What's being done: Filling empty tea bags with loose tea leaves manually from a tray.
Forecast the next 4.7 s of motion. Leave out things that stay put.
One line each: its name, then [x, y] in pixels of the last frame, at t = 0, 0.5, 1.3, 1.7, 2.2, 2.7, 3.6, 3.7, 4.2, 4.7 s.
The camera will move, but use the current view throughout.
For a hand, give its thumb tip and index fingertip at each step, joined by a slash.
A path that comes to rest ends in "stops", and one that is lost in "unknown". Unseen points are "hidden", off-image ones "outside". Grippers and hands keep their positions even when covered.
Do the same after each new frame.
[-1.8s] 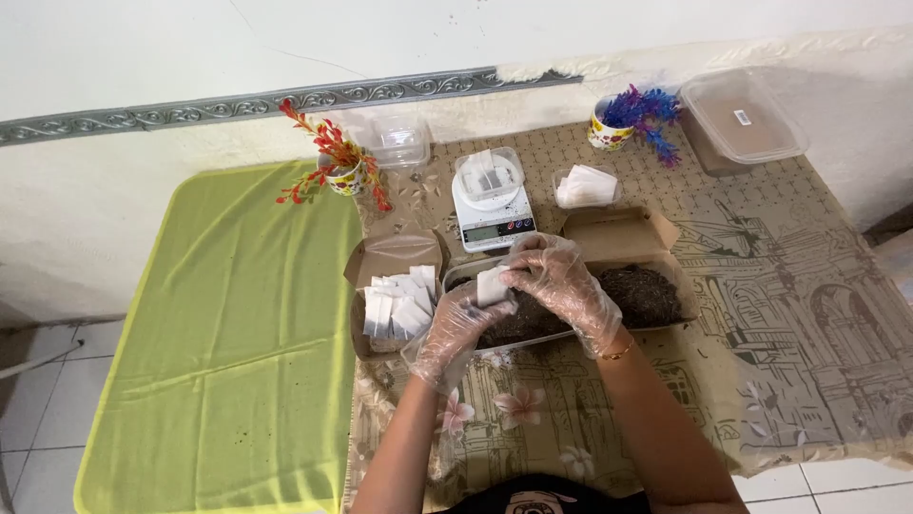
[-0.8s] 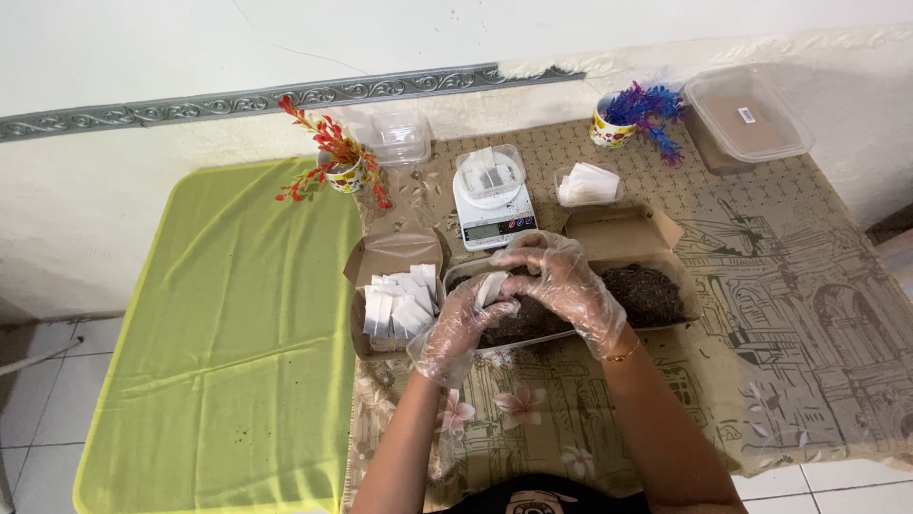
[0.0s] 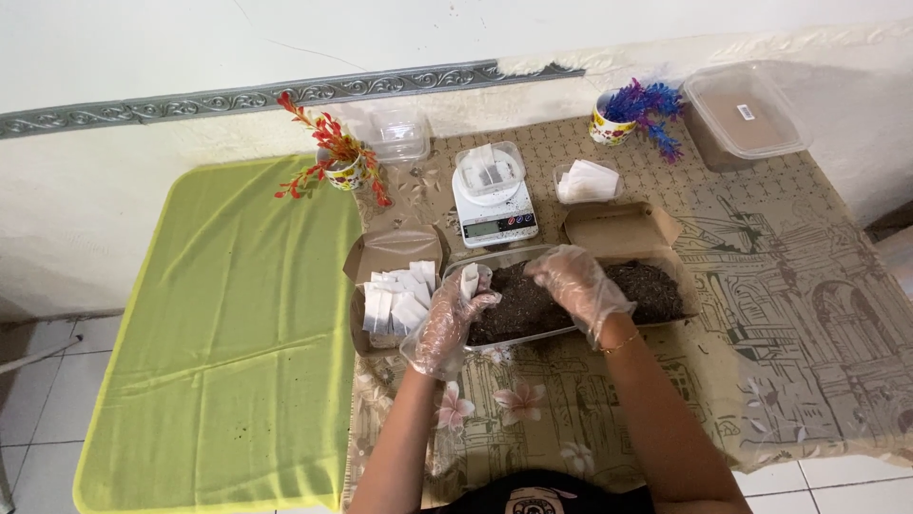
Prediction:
white paper tea bag: [471, 281] [466, 280] [493, 287] [492, 289] [486, 287] [474, 281] [502, 278] [505, 277] [503, 277] [497, 281]
small spoon: hidden hidden [508, 266] [499, 274] [514, 277] [511, 301] hidden hidden hidden hidden
left hand: [502, 294]/[489, 277] [458, 273]/[483, 269] [529, 301]/[502, 270] [519, 302]/[499, 271] [520, 299]/[501, 266] [507, 297]/[501, 278] [521, 304]/[504, 285] [521, 303]/[506, 288] [517, 303]/[506, 285] [505, 307]/[497, 295]
right hand: [526, 277]/[529, 268] [500, 320]/[513, 310] [513, 272]/[507, 258] [500, 274]/[492, 266] [517, 284]/[518, 276] [521, 308]/[537, 307] [508, 274]/[512, 258] [510, 272]/[512, 256] [506, 270]/[510, 254] [501, 272]/[505, 259]

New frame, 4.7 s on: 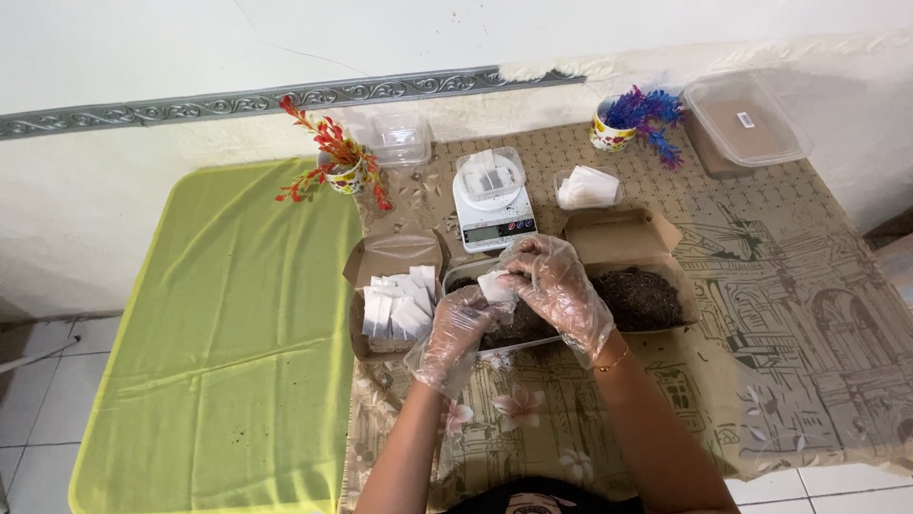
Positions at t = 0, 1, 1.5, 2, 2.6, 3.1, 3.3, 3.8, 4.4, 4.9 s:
white paper tea bag: [496, 286] [450, 264] stops
small spoon: hidden hidden hidden [508, 290] [514, 278] [533, 273] [541, 270] [515, 282] [589, 269] [563, 270]
left hand: [504, 311]/[496, 299] [468, 272]/[460, 264] stops
right hand: [500, 276]/[504, 264] [540, 292]/[533, 279] [513, 291]/[508, 276] [511, 299]/[500, 293] [521, 292]/[508, 285] [621, 292]/[624, 294] [552, 285]/[554, 301] [517, 287]/[506, 289] [595, 276]/[596, 259] [559, 282]/[565, 270]

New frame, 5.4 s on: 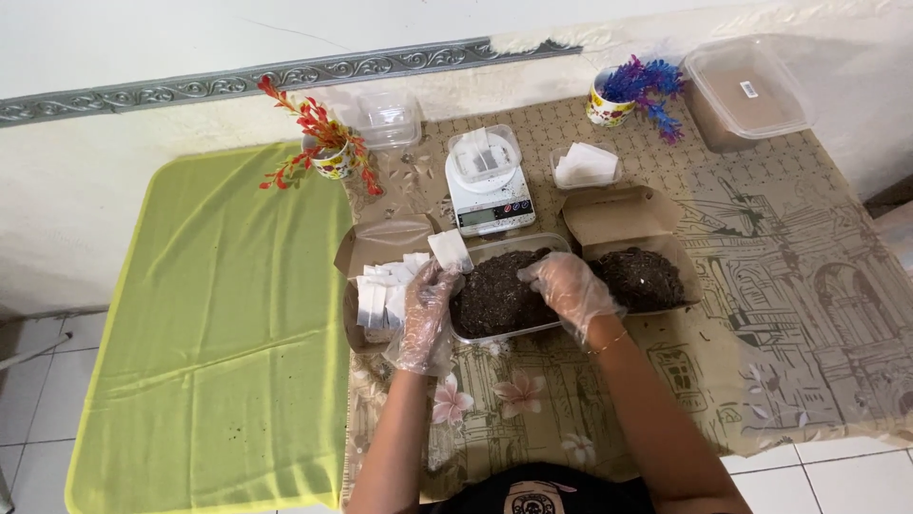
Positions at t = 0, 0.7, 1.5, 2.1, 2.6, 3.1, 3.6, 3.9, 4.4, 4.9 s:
small spoon: [524, 274] [548, 256] [532, 257] [521, 258] [522, 260] [635, 251] [589, 255] [564, 258] [525, 262] [629, 258]
right hand: [522, 270]/[519, 273] [552, 270]/[550, 266] [503, 236]/[495, 243] [522, 264]/[520, 262] [533, 264]/[533, 260] [588, 259]/[590, 243] [535, 280]/[539, 275] [543, 277]/[544, 267] [534, 278]/[529, 268] [613, 275]/[611, 273]

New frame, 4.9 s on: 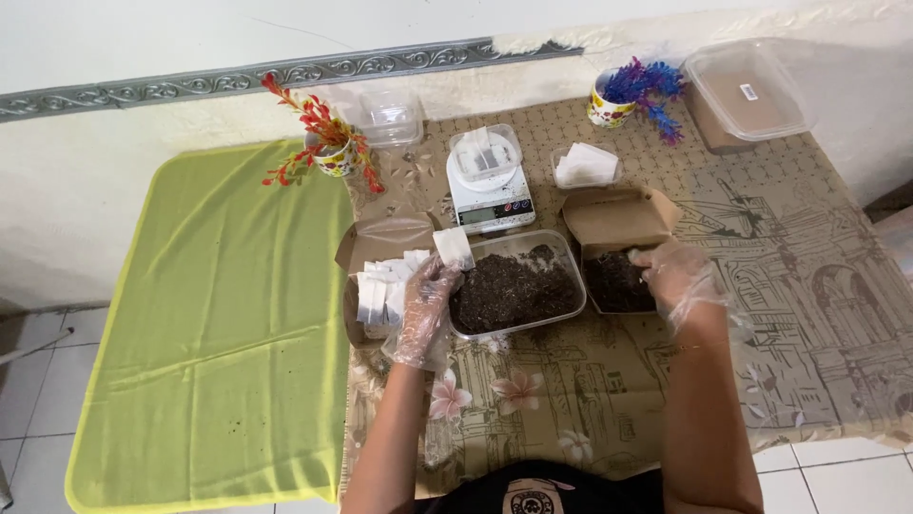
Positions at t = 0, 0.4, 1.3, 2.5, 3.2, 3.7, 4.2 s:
small spoon: [629, 257] [507, 273] [518, 259] [593, 252] [475, 285] [509, 258] [509, 271]
right hand: [613, 274]/[611, 272] [507, 273]/[505, 283] [528, 277]/[522, 269] [594, 263]/[591, 246] [502, 315]/[486, 285] [520, 267]/[511, 261] [516, 277]/[511, 271]

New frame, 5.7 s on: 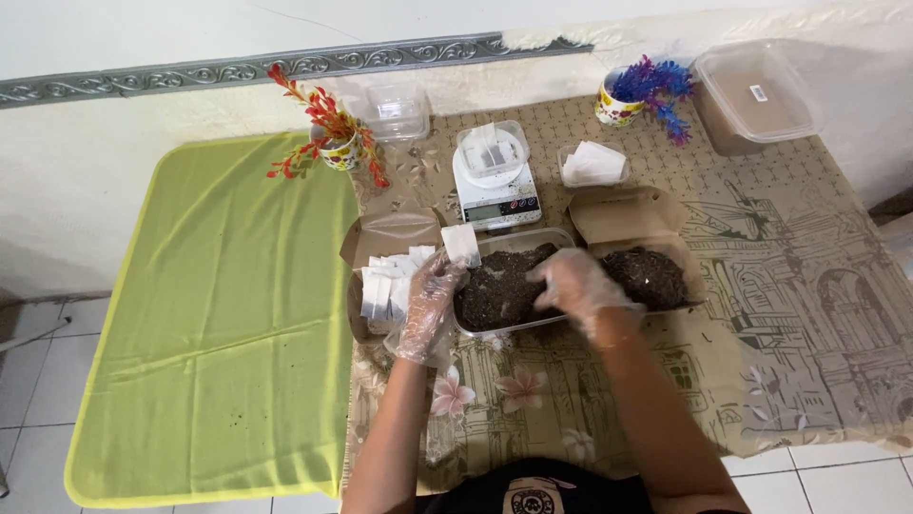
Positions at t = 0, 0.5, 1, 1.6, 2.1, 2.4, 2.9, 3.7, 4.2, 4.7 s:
small spoon: [534, 276] [515, 267] [565, 238] [521, 267] [526, 268] [527, 264] [532, 265] [510, 269] [512, 273] [524, 259]
right hand: [541, 311]/[543, 284] [526, 281]/[509, 270] [574, 269]/[567, 260] [585, 250]/[569, 235] [525, 273]/[537, 273] [534, 268]/[535, 268] [539, 269]/[539, 265] [525, 271]/[518, 269] [518, 269]/[505, 269] [524, 265]/[520, 266]

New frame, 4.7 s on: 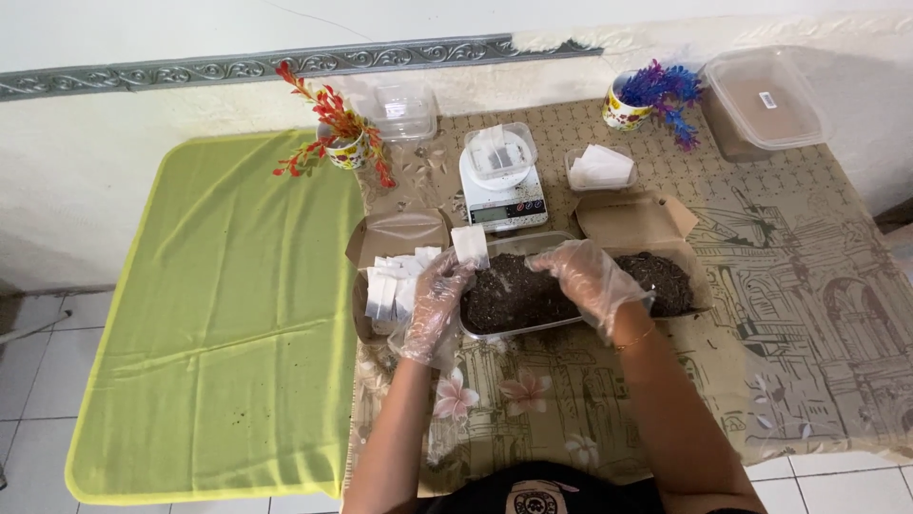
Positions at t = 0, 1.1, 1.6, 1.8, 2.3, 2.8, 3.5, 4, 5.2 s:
white paper tea bag: [469, 246] [499, 272] [506, 278] [503, 286] [504, 293] [479, 273] [477, 270] [496, 277] [502, 271]
left hand: [479, 258]/[470, 242] [493, 274]/[486, 265] [514, 288]/[505, 266] [526, 313]/[522, 265] [532, 307]/[520, 269] [511, 287]/[489, 260] [509, 281]/[488, 260] [513, 285]/[498, 266] [508, 297]/[517, 293]
right hand: [531, 269]/[527, 270] [531, 274]/[528, 269] [499, 278]/[505, 260] [501, 278]/[504, 264] [522, 276]/[529, 265] [530, 298]/[524, 287] [515, 288]/[513, 304] [524, 287]/[521, 279] [518, 272]/[515, 252]

